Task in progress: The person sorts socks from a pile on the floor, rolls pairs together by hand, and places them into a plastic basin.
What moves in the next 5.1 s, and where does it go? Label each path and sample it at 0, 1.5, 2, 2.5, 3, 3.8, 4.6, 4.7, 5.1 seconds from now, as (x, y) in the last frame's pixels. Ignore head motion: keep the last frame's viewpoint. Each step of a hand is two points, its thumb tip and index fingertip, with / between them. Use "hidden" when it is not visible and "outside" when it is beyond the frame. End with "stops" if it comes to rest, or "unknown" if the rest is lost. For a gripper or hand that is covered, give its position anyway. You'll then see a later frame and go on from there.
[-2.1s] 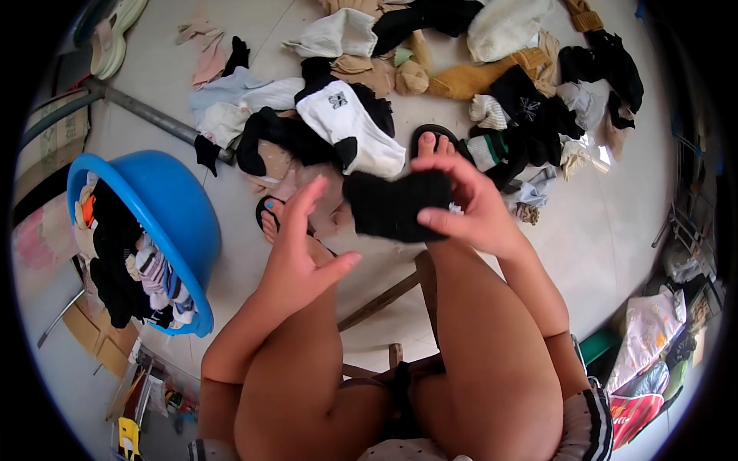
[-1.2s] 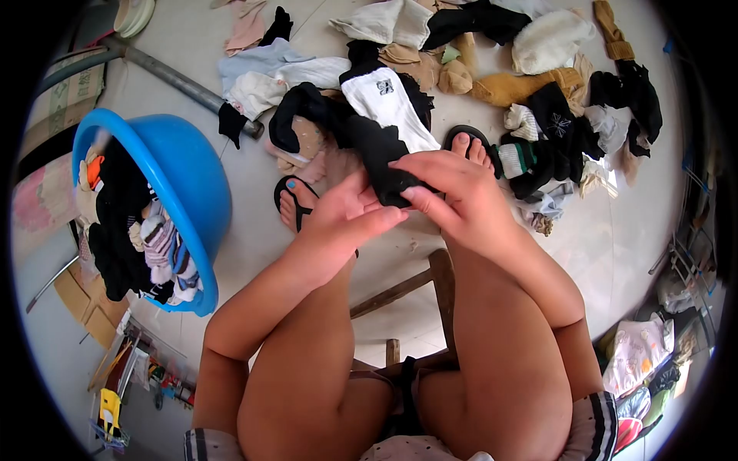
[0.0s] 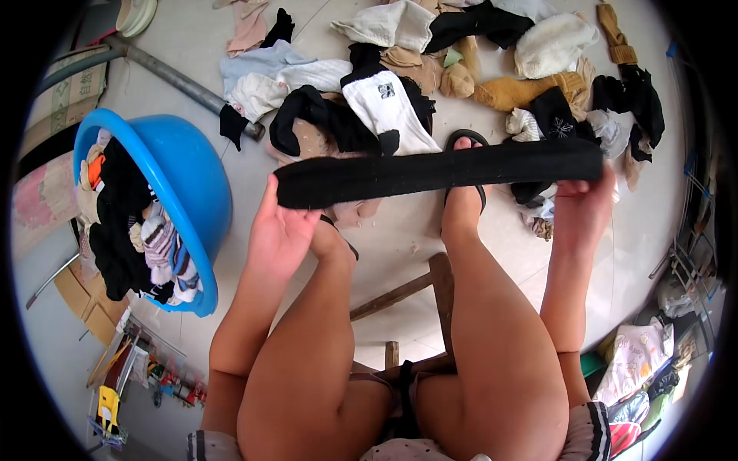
long black sock: (438, 171) (382, 99) stops
brown, blue and white striped sock: (181, 259) (157, 240) (146, 261) (342, 191) (375, 201) (332, 199) (319, 222) (305, 230) (249, 278)
pink and maroon striped sock: (158, 244) (158, 244) (158, 244) (158, 244) (158, 244) (169, 259) (276, 165) (261, 165) (205, 203)
left hand: (266, 177)/(298, 161) (178, 246)/(152, 239) (133, 287)/(125, 266) (337, 191)/(310, 146) (282, 180)/(303, 188) (150, 274)/(174, 231) (264, 283)/(253, 192) (250, 278)/(227, 186) (214, 322)/(155, 240)
right hand: (600, 158)/(589, 161) (442, 141)/(439, 118) (381, 187)/(370, 136) (358, 186)/(361, 153) (399, 194)/(379, 149) (349, 182)/(341, 148) (358, 274)/(322, 261) (348, 273)/(314, 264) (305, 314)/(272, 201)

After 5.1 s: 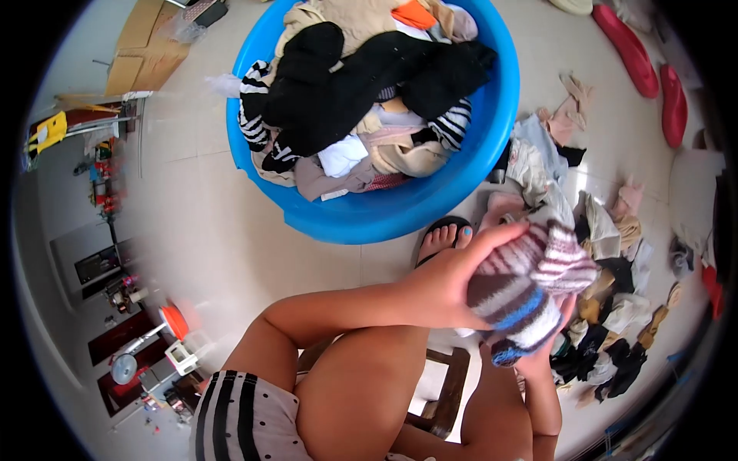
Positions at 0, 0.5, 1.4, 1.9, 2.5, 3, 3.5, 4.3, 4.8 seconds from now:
brown, blue and white striped sock: (513, 313) (396, 182) (409, 192) stops
pink and maroon striped sock: (553, 256) (401, 134) stops
black sock with small white marks: hidden hidden (543, 289) (498, 278) (500, 287) (484, 353) (474, 328) (498, 318) (510, 312)
black socks with white emblem: (595, 345) (595, 345) (595, 345) (595, 345) (615, 352) (618, 402) (599, 315) (591, 348) (388, 78)
left hand: (502, 332)/(521, 225) (379, 195)/(377, 135) (527, 330)/(536, 307) (538, 268)/(540, 263) (539, 309)/(541, 301) (518, 374)/(512, 371) (498, 362)/(489, 351) (572, 374)/(612, 325) (368, 105)/(357, 39)
right hand: (489, 353)/(564, 295) (530, 307)/(557, 273) (563, 320)/(568, 303) (538, 342)/(543, 328) (613, 358)/(616, 351) (635, 437)/(643, 424) (569, 376)/(577, 361) (567, 371)/(582, 366) (580, 343)/(602, 347)

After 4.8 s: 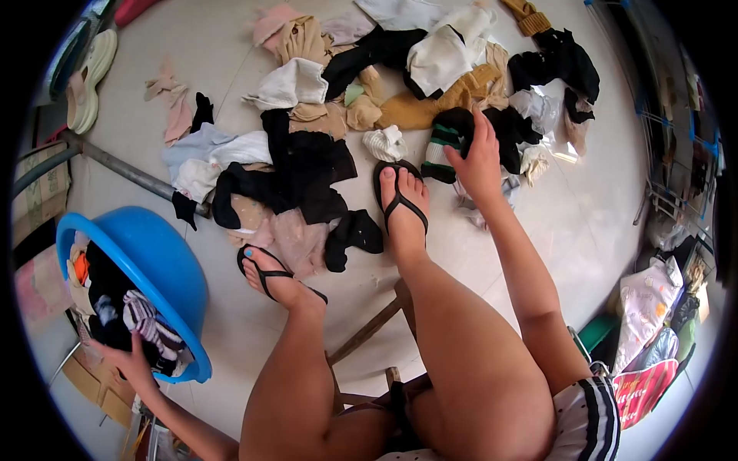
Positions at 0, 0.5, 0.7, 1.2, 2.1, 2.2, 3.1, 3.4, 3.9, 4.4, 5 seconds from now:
black sock with small white marks: (352, 236) (352, 236) (352, 236) (352, 236) (287, 226) (292, 230) (291, 222) (300, 218) (309, 263) (293, 215) (90, 364)
short black sock: (513, 133) (513, 133) (513, 133) (483, 122) (337, 209) (326, 238) (290, 222) (299, 218) (309, 263) (294, 217) (92, 364)
green, white and black striped socks: (447, 146) (290, 310) (120, 300) (126, 363) stops
left hand: (123, 330)/(90, 334) (291, 284)/(284, 249) (102, 316)/(82, 308) (204, 288)/(177, 262) (244, 218)/(260, 208) (252, 219)/(271, 208) (294, 232)/(298, 212) (311, 239)/(307, 212) (271, 246)/(312, 226) (287, 287)/(255, 229) (110, 367)/(100, 373)
right hand: (454, 145)/(478, 112) (370, 356)/(350, 350) (460, 152)/(460, 118) (496, 128)/(501, 118) (369, 232)/(371, 222) (351, 261)/(363, 252) (313, 257)/(303, 205) (324, 249)/(320, 206) (335, 198)/(314, 198) (319, 211)/(312, 212) (320, 178)/(313, 162)

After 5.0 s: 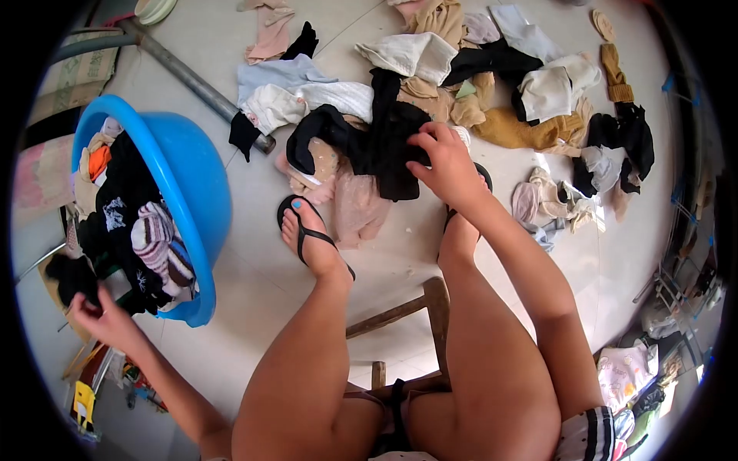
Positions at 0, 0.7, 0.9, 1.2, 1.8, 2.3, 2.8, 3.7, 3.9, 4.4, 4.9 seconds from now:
long black sock: (392, 127) (533, 150) (624, 169) (569, 180) (400, 119) stops
black sock with small white marks: (73, 277) (103, 168) (103, 168) (103, 168) (103, 168) hidden hidden hidden hidden hidden hidden
short black sock: (75, 277) (103, 168) (103, 168) (103, 168) (103, 168) hidden hidden hidden hidden hidden hidden
curled black sock: (321, 129) (310, 123) (224, 113) (289, 155) (312, 173) stops
white sock with black heel and logo: (549, 92) (549, 92) (549, 92) (549, 92) (582, 117) (538, 151) (453, 201) (438, 237) (437, 234) (442, 204) (430, 192)
white sock with black heel and logo: hidden hidden hidden hidden hidden hidden hidden (603, 170) (601, 147) (582, 154) (527, 163)
fluffy cream sock: (579, 71) (579, 71) (579, 71) (579, 71) (584, 85) (562, 67) stops
left hand: (95, 285)/(81, 288) (350, 157)/(358, 148) (202, 102)/(188, 100) (275, 152)/(279, 125) (350, 188)/(330, 141) (371, 195)/(357, 150) (423, 230)/(425, 208) (423, 241)/(409, 225) (421, 247)/(415, 222) (390, 205)/(402, 205) (369, 171)/(391, 172)
right hand: (417, 156)/(417, 137) (568, 162)/(562, 136) (649, 194)/(656, 177) (554, 201)/(581, 145) (586, 130)/(582, 125) (553, 162)/(553, 153) (462, 254)/(456, 223) (609, 189)/(612, 184) (613, 182)/(617, 173) (593, 159)/(580, 162) (518, 192)/(532, 144)

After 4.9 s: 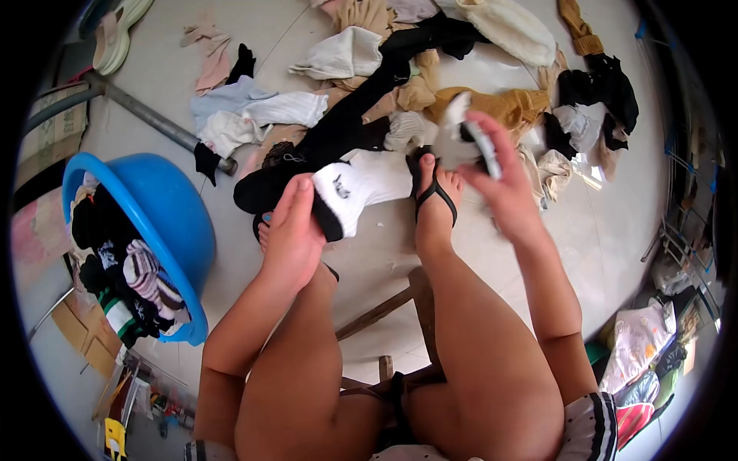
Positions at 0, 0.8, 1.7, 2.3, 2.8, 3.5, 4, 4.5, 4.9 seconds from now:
long black sock: (344, 121) (344, 121) (344, 121) (344, 121) (344, 121) (344, 121) (434, 97) (422, 119) (422, 119)
white sock with black heel and logo: (357, 190) (344, 246) (76, 282) (94, 272) stops
white sock with black heel and logo: (465, 138) (354, 228) (77, 278) (94, 272) stops
mustard sock: (502, 109) (502, 109) (502, 109) (481, 107) (380, 152) (249, 186) (215, 214) (229, 194) (308, 153)
beige dotted sheer sock: (314, 119) (314, 119) hidden hidden hidden (386, 106) (446, 84) (390, 100) (390, 100)
left hand: (301, 180)/(326, 175) (308, 230)/(361, 215) (85, 290)/(74, 298) (214, 231)/(176, 199) (356, 287)/(330, 210) (202, 233)/(213, 207) (180, 252)/(193, 222) (197, 237)/(198, 214) (273, 208)/(274, 190)
right hand: (463, 171)/(471, 116) (374, 180)/(379, 171) (400, 166)/(397, 147) (481, 132)/(479, 103) (439, 134)/(415, 127) (402, 115)/(406, 85) (541, 92)/(522, 68) (388, 174)/(386, 120) (576, 54)/(586, 51)

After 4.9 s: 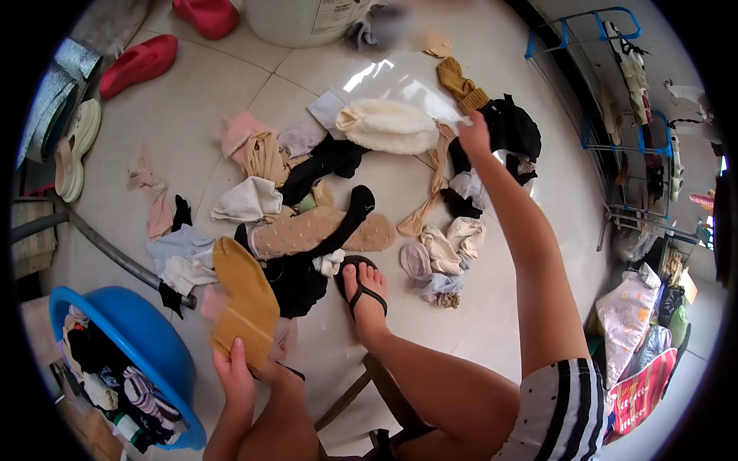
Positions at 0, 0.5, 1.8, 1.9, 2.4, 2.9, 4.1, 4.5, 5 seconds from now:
mustard sock: (244, 302) (243, 294) (224, 382) (213, 384) (243, 411) (221, 348) (103, 406) stops
mustard sock: (461, 85) (453, 96) (215, 390) (206, 393) (241, 412) (224, 344) (103, 406) stops
small white ribbed sock ball: (329, 263) (329, 263) (329, 263) (329, 263) (329, 263) (329, 263) (328, 244) (361, 217) hidden
white ribbed sock: (222, 250) (222, 250) (222, 250) (222, 250) (222, 250) (222, 250) (222, 250) (217, 245) (189, 241)
crumpled white sock: (187, 273) (187, 273) (187, 273) (187, 273) (187, 273) (187, 273) (187, 273) (207, 274) (231, 276)
left hand: (232, 341)/(230, 326) (228, 310)/(227, 292) (176, 408)/(184, 381) (154, 413)/(165, 380) (181, 393)/(229, 382) (210, 391)/(184, 345) (188, 360)/(167, 336) (204, 259)/(195, 253) (222, 292)/(210, 279)
right hand: (458, 121)/(468, 111) (464, 108)/(461, 100) (221, 353)/(205, 349) (214, 374)/(207, 376) (215, 376)/(208, 388) (234, 350)/(224, 354) (337, 244)/(337, 233) (380, 221)/(385, 199) (295, 265)/(286, 254)

